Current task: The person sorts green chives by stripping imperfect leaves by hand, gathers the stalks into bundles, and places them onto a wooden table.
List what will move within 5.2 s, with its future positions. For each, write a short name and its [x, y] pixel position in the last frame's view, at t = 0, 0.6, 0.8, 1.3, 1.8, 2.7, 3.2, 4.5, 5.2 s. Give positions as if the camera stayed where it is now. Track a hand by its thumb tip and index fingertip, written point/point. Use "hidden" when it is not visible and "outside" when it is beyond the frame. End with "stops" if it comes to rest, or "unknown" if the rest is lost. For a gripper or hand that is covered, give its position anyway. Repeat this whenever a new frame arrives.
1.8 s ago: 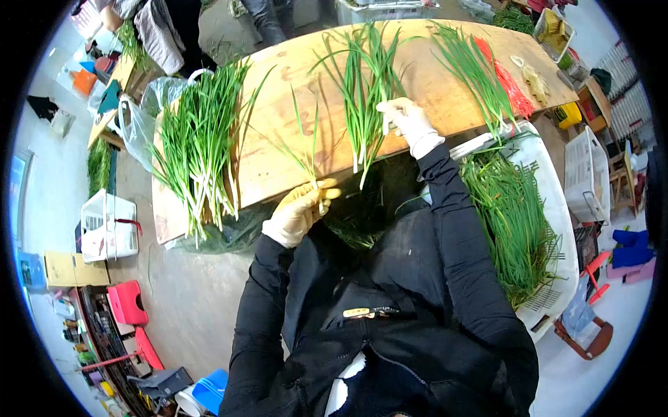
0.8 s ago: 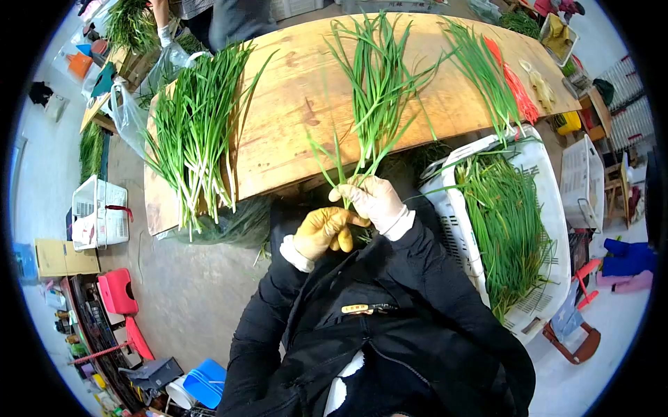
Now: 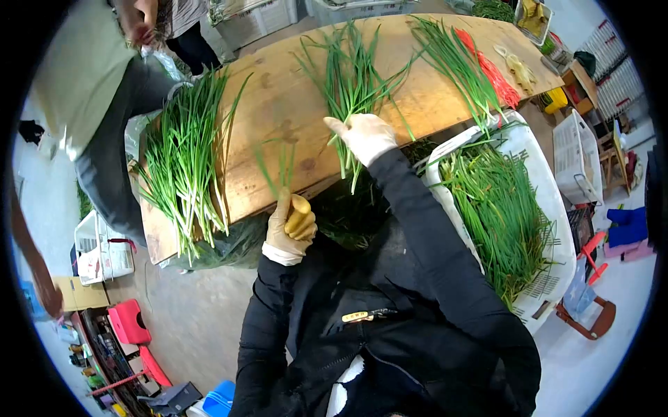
bunch of sorted green chives: [280, 172] [286, 149] [287, 157] [217, 145] [287, 148] [251, 156] [270, 148] [278, 160] [291, 168]
left hand: [288, 193]/[311, 204] [296, 172]/[312, 168] [309, 181]/[314, 177] [244, 156]/[258, 155] [322, 180]/[323, 173] [273, 170]/[280, 161] [304, 171]/[308, 164] [310, 199]/[316, 189] [297, 212]/[316, 207]
right hand: [335, 126]/[357, 138] [320, 204]/[336, 203] [312, 197]/[325, 195] [362, 248]/[365, 230] [330, 212]/[346, 206] [338, 162]/[362, 167] [351, 176]/[367, 179] [323, 224]/[328, 242] [348, 147]/[339, 149]

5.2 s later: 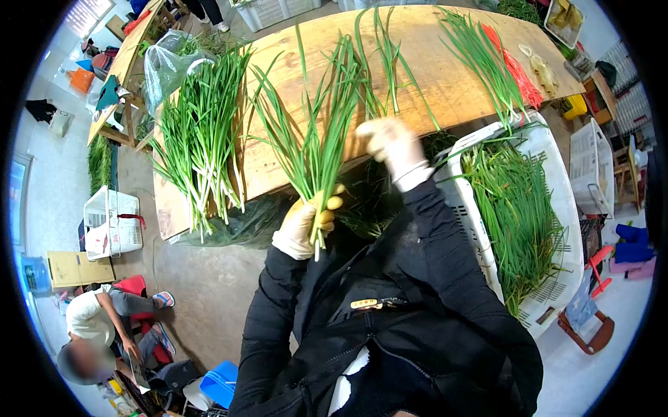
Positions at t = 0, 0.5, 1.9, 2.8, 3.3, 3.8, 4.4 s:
bunch of sorted green chives: [315, 146] [314, 134] [278, 145] [268, 112] [310, 104] [273, 123] [284, 129]
left hand: [319, 192]/[338, 189] [314, 175]/[341, 183] [321, 169]/[329, 163] [298, 136]/[306, 130] [344, 145]/[347, 144] [297, 162]/[304, 152] [319, 172]/[316, 169]
right hand: [375, 129]/[366, 131] [390, 162]/[382, 169] [365, 176]/[361, 179] [378, 139]/[381, 144] [350, 172]/[359, 170] [346, 184]/[350, 190] [325, 213]/[345, 208]

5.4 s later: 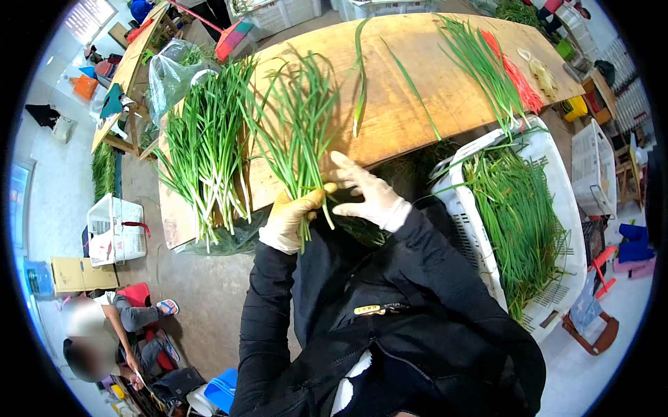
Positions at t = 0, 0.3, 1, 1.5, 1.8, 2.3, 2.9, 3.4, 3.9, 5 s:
bunch of sorted green chives: [297, 141] [290, 142] [293, 149] [300, 147] [278, 149] [296, 150] [175, 129] hidden hidden hidden
small bunch of green chive leaves: [487, 69] [487, 69] [487, 69] [487, 69] [487, 69] [487, 69] [487, 69] [487, 69] [486, 66] [335, 126]
chive leaf with yellow end: [362, 77] [362, 77] [362, 77] [362, 77] [362, 77] [362, 77] [362, 77] [331, 146] hidden hidden
left hand: [321, 192]/[320, 184] [316, 204]/[317, 193] [320, 205]/[319, 188] [317, 200]/[323, 185] [294, 205]/[298, 181] [307, 207]/[309, 196] [202, 179]/[196, 164] [207, 178]/[180, 161] [199, 186]/[184, 170] [358, 176]/[371, 171]
right hand: [339, 210]/[337, 161] [386, 146]/[380, 144] [387, 164]/[387, 165] [327, 201]/[326, 179] [375, 201]/[374, 198] [332, 204]/[330, 197] [441, 104]/[450, 100] [370, 172]/[352, 157] [495, 103]/[521, 100] [439, 112]/[443, 99]

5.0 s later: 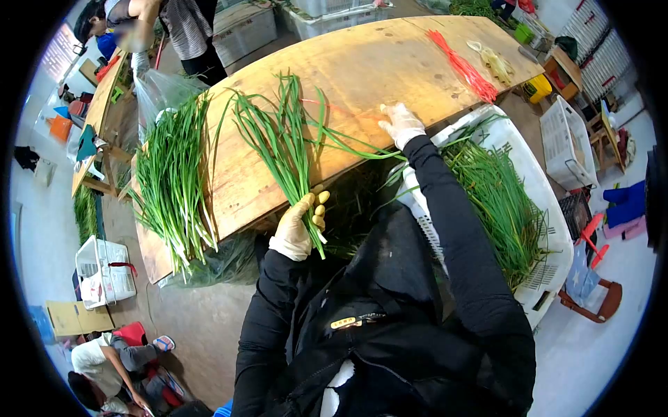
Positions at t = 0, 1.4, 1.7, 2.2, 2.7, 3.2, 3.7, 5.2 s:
small bunch of green chive leaves: [284, 151] [277, 276] [168, 194] [346, 277] [333, 247] [277, 169] [289, 170] [304, 168]
left hand: [306, 196]/[320, 189] [222, 309]/[222, 311] [146, 241]/[164, 239] [301, 302]/[298, 300] [322, 269]/[332, 269] [305, 201]/[320, 195] [319, 230]/[323, 210] [310, 208]/[330, 206]
right hand: [384, 120]/[387, 106] [434, 222]/[430, 215] [502, 173]/[486, 161] [448, 2]/outside [218, 182]/[209, 174] [358, 134]/[354, 142] [338, 223]/[336, 218] [332, 217]/[328, 212]

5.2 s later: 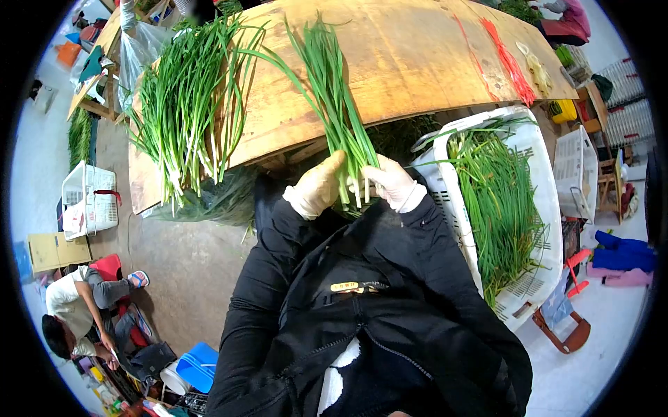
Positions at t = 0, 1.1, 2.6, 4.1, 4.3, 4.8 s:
small bunch of green chive leaves: [336, 109] [307, 86] hidden hidden hidden hidden
large bunch of untrimmed chives: hidden hidden hidden [479, 236] [488, 221] [543, 189]
left hand: [339, 152]/[360, 155] [341, 122]/[350, 120] [134, 156]/[122, 142] [482, 156]/[504, 161] [498, 150]/[506, 146] [566, 132]/[564, 123]
right hand: [361, 167]/[354, 162] [444, 246]/[447, 246] [455, 197]/[461, 180] [490, 306]/[492, 305] [488, 299]/[494, 291] [491, 292]/[494, 284]

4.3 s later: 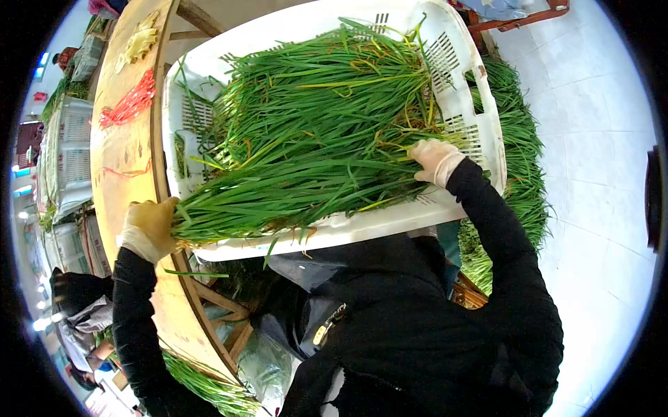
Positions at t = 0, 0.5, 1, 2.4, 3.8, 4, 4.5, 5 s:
large bunch of untrimmed chives: [282, 196] [205, 166] [142, 163] [92, 309] [147, 299] [142, 304] [153, 298] [153, 298]
single red tie string: [127, 173] [127, 173] [127, 173] [127, 173] [127, 173] [118, 199] [99, 134] [91, 194]
left hand: [177, 232]/[175, 202] [97, 270]/[91, 223] [61, 281]/[59, 246] [151, 355]/[145, 342] [179, 314]/[160, 329] [184, 310]/[151, 300] [187, 305]/[150, 299] [161, 344]/[157, 350]
right hand: [421, 174]/[416, 153] [415, 162]/[407, 144] [199, 273]/[194, 273] [118, 314]/[117, 320] [116, 234]/[124, 226] [121, 219]/[123, 206] [101, 141]/[104, 125] [124, 248]/[132, 226]

